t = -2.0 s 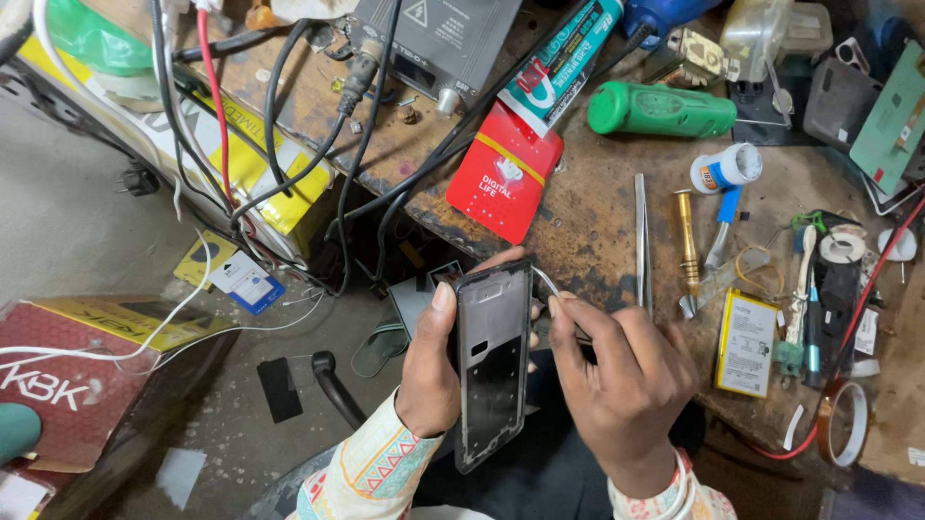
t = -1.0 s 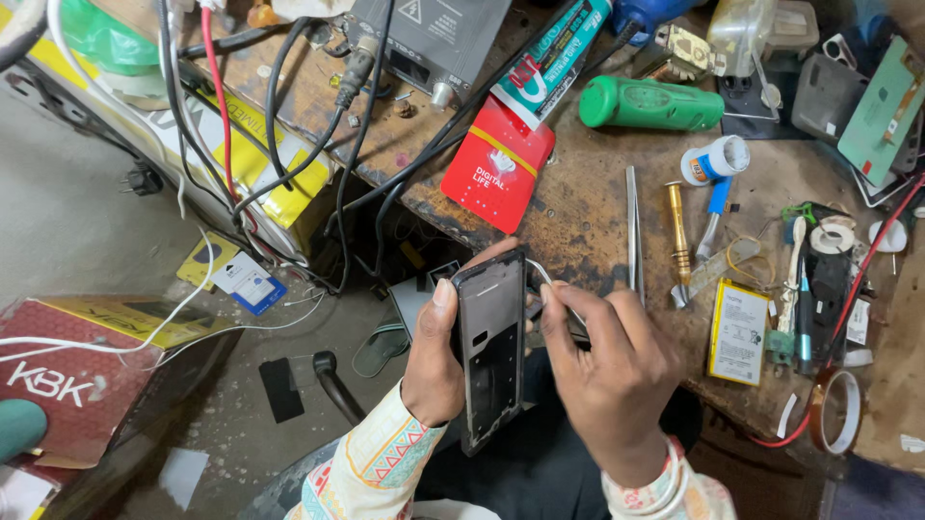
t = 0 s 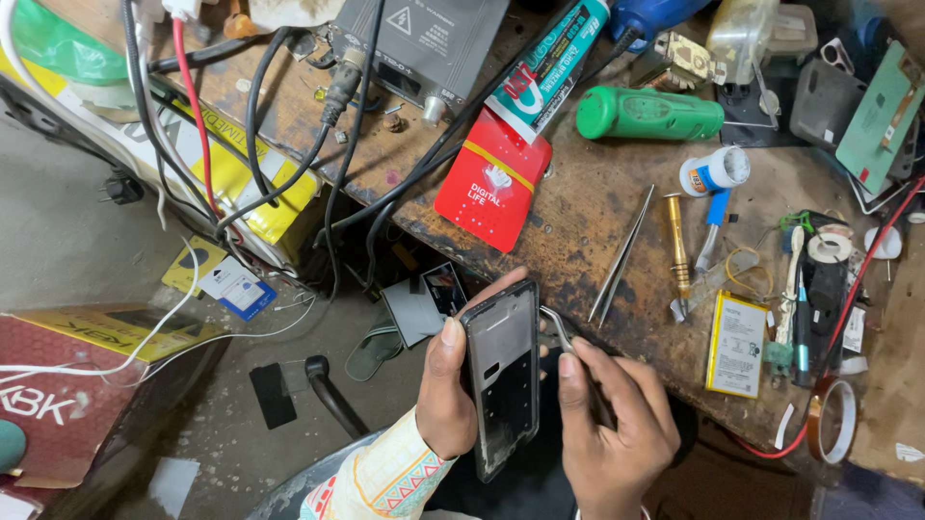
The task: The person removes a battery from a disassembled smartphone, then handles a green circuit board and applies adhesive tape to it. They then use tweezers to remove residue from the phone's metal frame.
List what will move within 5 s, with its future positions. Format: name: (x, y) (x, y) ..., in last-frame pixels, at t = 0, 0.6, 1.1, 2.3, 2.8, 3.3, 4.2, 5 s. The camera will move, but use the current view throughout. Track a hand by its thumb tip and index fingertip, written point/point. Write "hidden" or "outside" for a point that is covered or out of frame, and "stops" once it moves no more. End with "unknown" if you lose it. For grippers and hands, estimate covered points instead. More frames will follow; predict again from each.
smartphone metal frame: (503, 378) (506, 367) (484, 382) (498, 373) (494, 375) (502, 372) (492, 366) (492, 369)
curved-tip metal tweezers: (585, 373) (578, 361) (582, 326) (577, 405) (587, 329) (576, 417) (593, 322) (585, 344)
left hand: (446, 318)/(515, 276) (452, 326)/(515, 276) (429, 289)/(519, 274) (451, 308)/(515, 271) (445, 296)/(519, 270) (452, 314)/(516, 271) (445, 289)/(516, 266) (447, 290)/(518, 266)
right hand: (566, 360)/(586, 341) (560, 342)/(576, 328) (562, 316)/(575, 305) (553, 372)/(567, 363) (564, 312)/(579, 308) (554, 377)/(568, 370) (573, 312)/(581, 304) (557, 324)/(575, 319)

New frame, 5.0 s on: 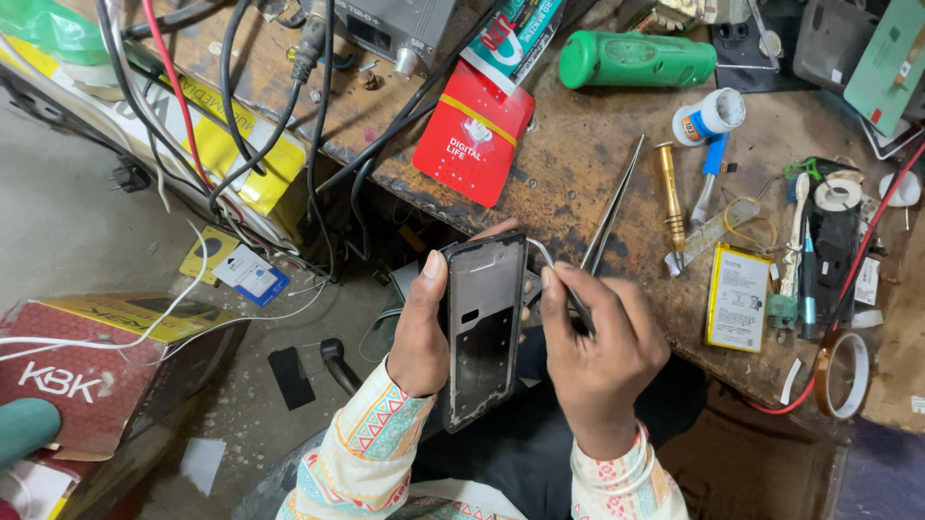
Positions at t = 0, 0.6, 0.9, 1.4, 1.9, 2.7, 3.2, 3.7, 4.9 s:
smartphone metal frame: (483, 329) (471, 334) (469, 328) (508, 380) (533, 378) (473, 312) (481, 281) (461, 273) (453, 191)
curved-tip metal tweezers: (575, 300) (567, 268) (646, 287) (635, 305) (637, 321) (614, 312) (600, 303) (602, 286) (589, 265)
left hand: (433, 250)/(509, 227) (407, 228)/(506, 226) (398, 230)/(502, 219) (477, 266)/(572, 277) (456, 270)/(557, 260) (509, 335)/(415, 225) (527, 305)/(429, 216) (495, 273)/(426, 190) (487, 198)/(470, 120)
right hand: (548, 282)/(564, 275) (548, 256)/(555, 245) (616, 259)/(633, 257) (623, 291)/(647, 272) (629, 317)/(640, 274) (584, 290)/(597, 270) (572, 285)/(586, 262) (576, 273)/(586, 254) (567, 258)/(582, 247)

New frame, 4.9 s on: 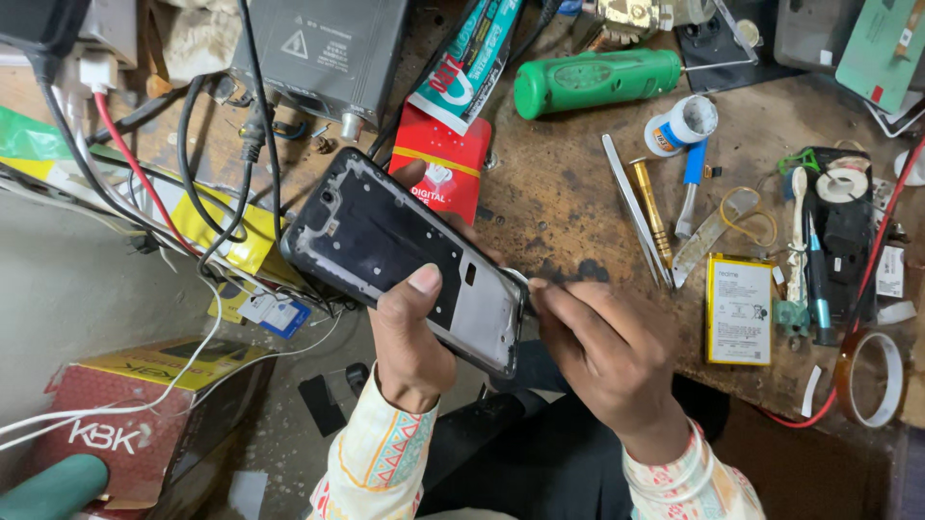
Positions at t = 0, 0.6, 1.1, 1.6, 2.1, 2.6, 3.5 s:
smartphone metal frame: (405, 263) (408, 343) (420, 393) (441, 384) (438, 365) (423, 358) (421, 360)
curved-tip metal tweezers: (564, 311) (580, 333) (652, 359) (693, 340) (589, 319) (603, 318) (631, 308)
left hand: (433, 273)/(419, 180) (453, 364)/(399, 236) (473, 412)/(370, 307) (513, 397)/(366, 339) (520, 397)/(372, 329) (490, 367)/(377, 303) (485, 362)/(378, 303)
right hand: (542, 303)/(552, 295) (554, 327)/(555, 303) (626, 345)/(651, 317) (643, 331)/(659, 309) (555, 298)/(556, 262) (555, 306)/(570, 271) (566, 290)/(584, 265)

